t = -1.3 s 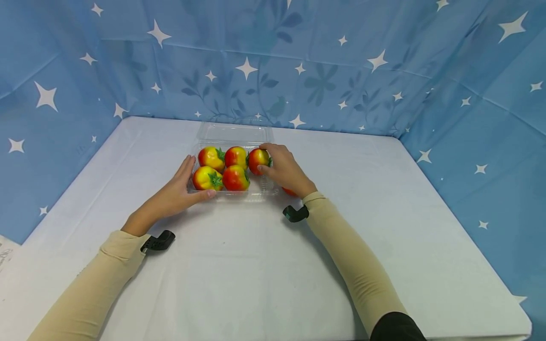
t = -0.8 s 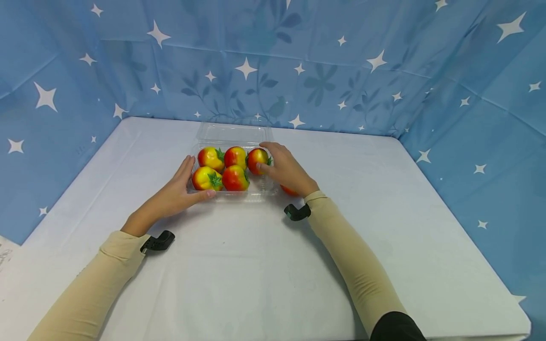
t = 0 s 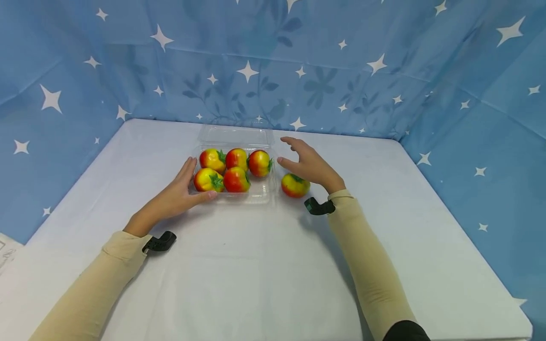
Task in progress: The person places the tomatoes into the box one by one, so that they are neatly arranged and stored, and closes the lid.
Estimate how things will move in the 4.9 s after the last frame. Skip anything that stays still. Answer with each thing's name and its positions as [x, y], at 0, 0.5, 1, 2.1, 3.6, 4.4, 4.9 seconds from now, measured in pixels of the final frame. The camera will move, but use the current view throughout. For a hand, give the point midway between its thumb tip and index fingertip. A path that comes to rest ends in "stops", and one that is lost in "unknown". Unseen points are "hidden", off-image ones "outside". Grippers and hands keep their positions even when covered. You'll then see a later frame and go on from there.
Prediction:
red and yellow tomato: [295, 185] [295, 185] [293, 184] [276, 159] [261, 179] stops
right hand: [282, 150] [289, 174] [291, 183] [282, 154] [262, 178] [265, 172] [281, 152]

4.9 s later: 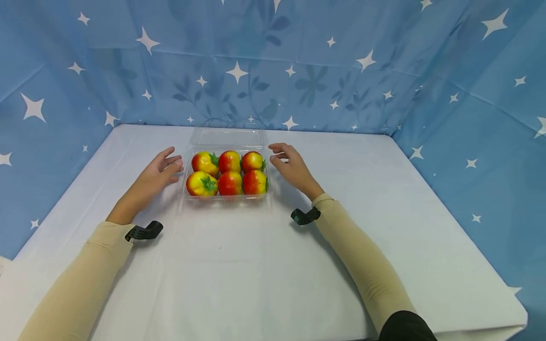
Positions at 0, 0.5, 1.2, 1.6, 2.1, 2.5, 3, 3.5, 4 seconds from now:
clear plastic hinged box lid: [229, 137] [229, 137] [231, 116] [229, 109] [224, 153] [225, 170] stops
left hand: [181, 153] [190, 149] [187, 147] [190, 145] [189, 151] [186, 154] [184, 165] [180, 178] [181, 184]
right hand: [273, 152] [270, 152] [272, 151] [273, 150] [271, 156] [272, 159] [270, 158] [273, 169] [274, 185]

